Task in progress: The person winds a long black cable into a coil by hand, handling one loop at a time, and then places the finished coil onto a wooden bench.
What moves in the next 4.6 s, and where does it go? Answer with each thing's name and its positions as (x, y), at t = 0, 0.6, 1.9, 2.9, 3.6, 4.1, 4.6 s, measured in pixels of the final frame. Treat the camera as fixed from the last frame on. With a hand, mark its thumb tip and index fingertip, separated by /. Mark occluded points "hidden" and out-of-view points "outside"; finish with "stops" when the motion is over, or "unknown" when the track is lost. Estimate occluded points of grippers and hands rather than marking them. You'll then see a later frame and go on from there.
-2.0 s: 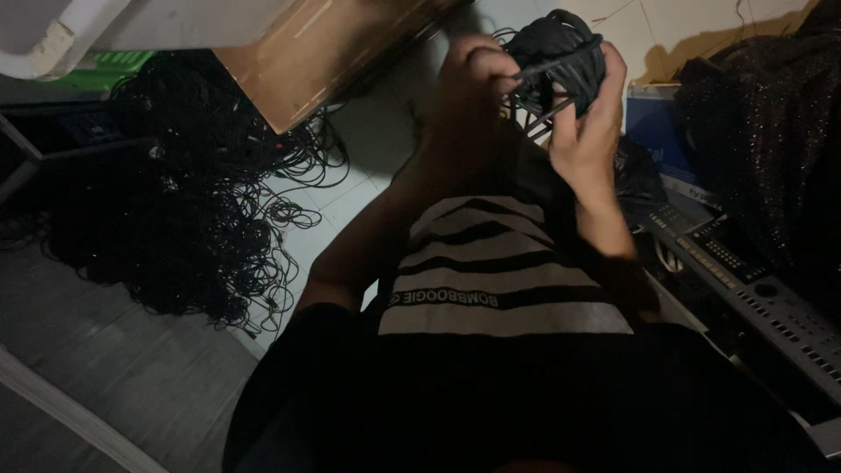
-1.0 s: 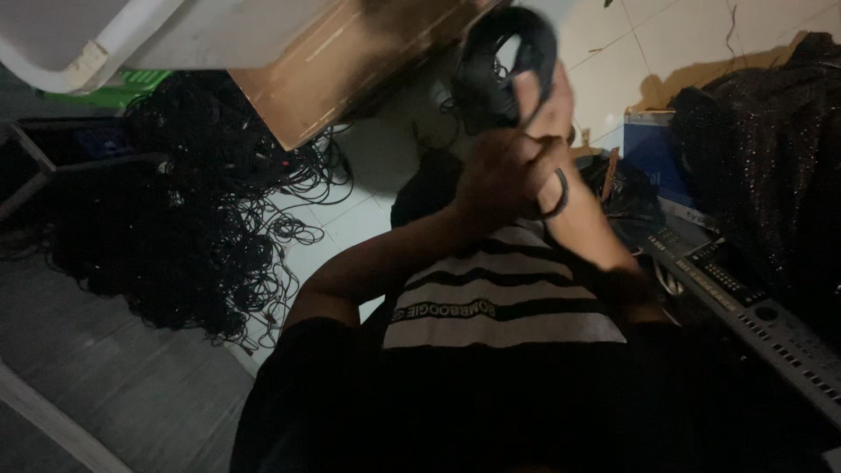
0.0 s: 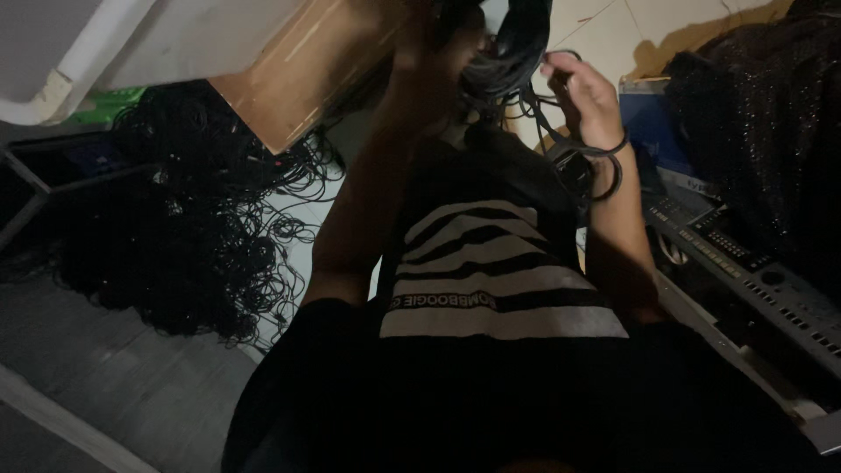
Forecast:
coiled black cable: (506, 53) (559, 59) (665, 142) (621, 120) (543, 92) (556, 88) (572, 70)
left hand: (476, 29)/(471, 19) (521, 78)/outside (523, 118)/(532, 103) (505, 106)/(509, 85) (520, 119)/(523, 98) (511, 119)/(529, 67) (541, 150)/(546, 106)
right hand: (570, 81)/(551, 66) (634, 123)/(634, 48) (706, 107)/(697, 67) (633, 103)/(639, 69) (550, 82)/(572, 39) (584, 73)/(612, 42) (598, 51)/(619, 24)

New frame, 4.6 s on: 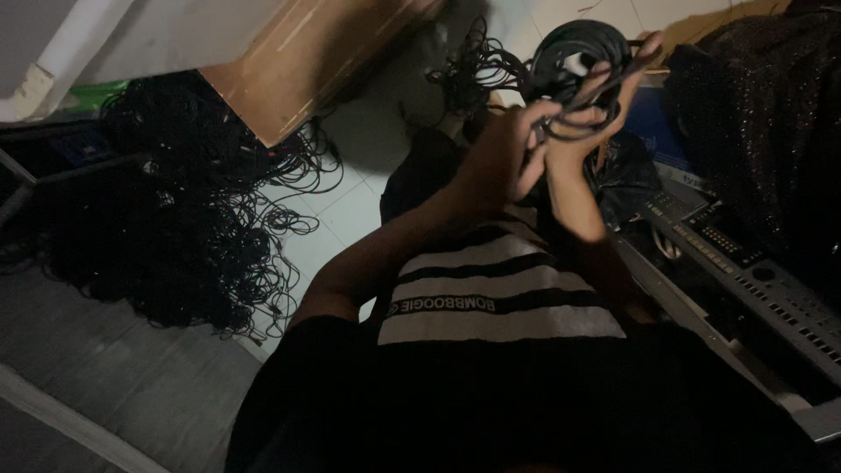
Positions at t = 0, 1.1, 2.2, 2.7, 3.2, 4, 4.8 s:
coiled black cable: (578, 71) (460, 37) (485, 50) (520, 107) (522, 109) (532, 123) (797, 218)
left hand: (545, 152)/(552, 108) (459, 40)/(445, 20) (491, 76)/(459, 19) (519, 114)/(516, 90) (513, 138)/(513, 97) (528, 126)/(509, 107) (493, 116)/(495, 77)
right hand: (605, 52)/(628, 26) (553, 97)/(549, 83) (571, 100)/(634, 23) (581, 79)/(600, 15) (532, 104)/(534, 42) (538, 119)/(548, 61) (670, 121)/(666, 88)

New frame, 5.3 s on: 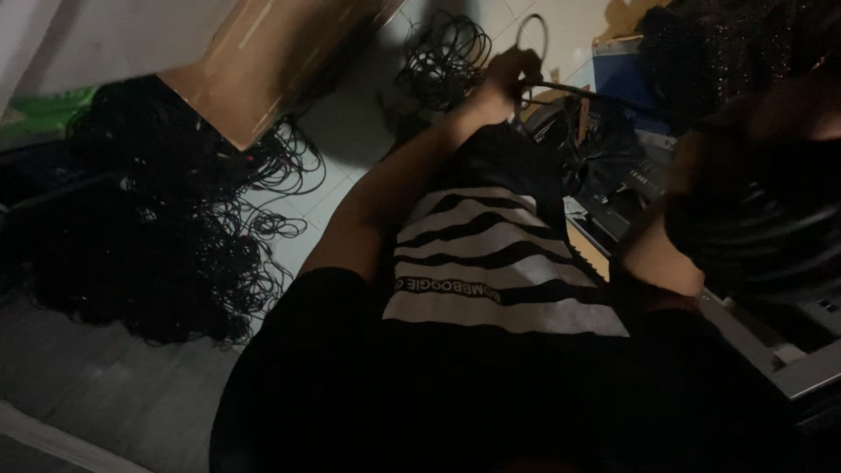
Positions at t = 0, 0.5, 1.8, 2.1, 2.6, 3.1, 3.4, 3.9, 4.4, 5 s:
coiled black cable: (762, 214) (513, 93) (461, 61) (456, 68) (509, 32) (455, 87) (400, 72) (408, 20) (405, 45) (349, 3)
left hand: (537, 76)/(534, 71) (492, 78)/(483, 51) (390, 41)/(406, 21) (354, 26)/(354, 5) (322, 11)/outside outside (358, 9)/outside (418, 83)/(388, 26) (359, 30)/outside outside
right hand: (720, 113)/(736, 67) (509, 90)/(526, 49) (465, 66)/(412, 14) (462, 55)/(408, 16) outside (453, 71)/(385, 51) (400, 28)/(363, 28) outside (427, 22)/(411, 8) outside

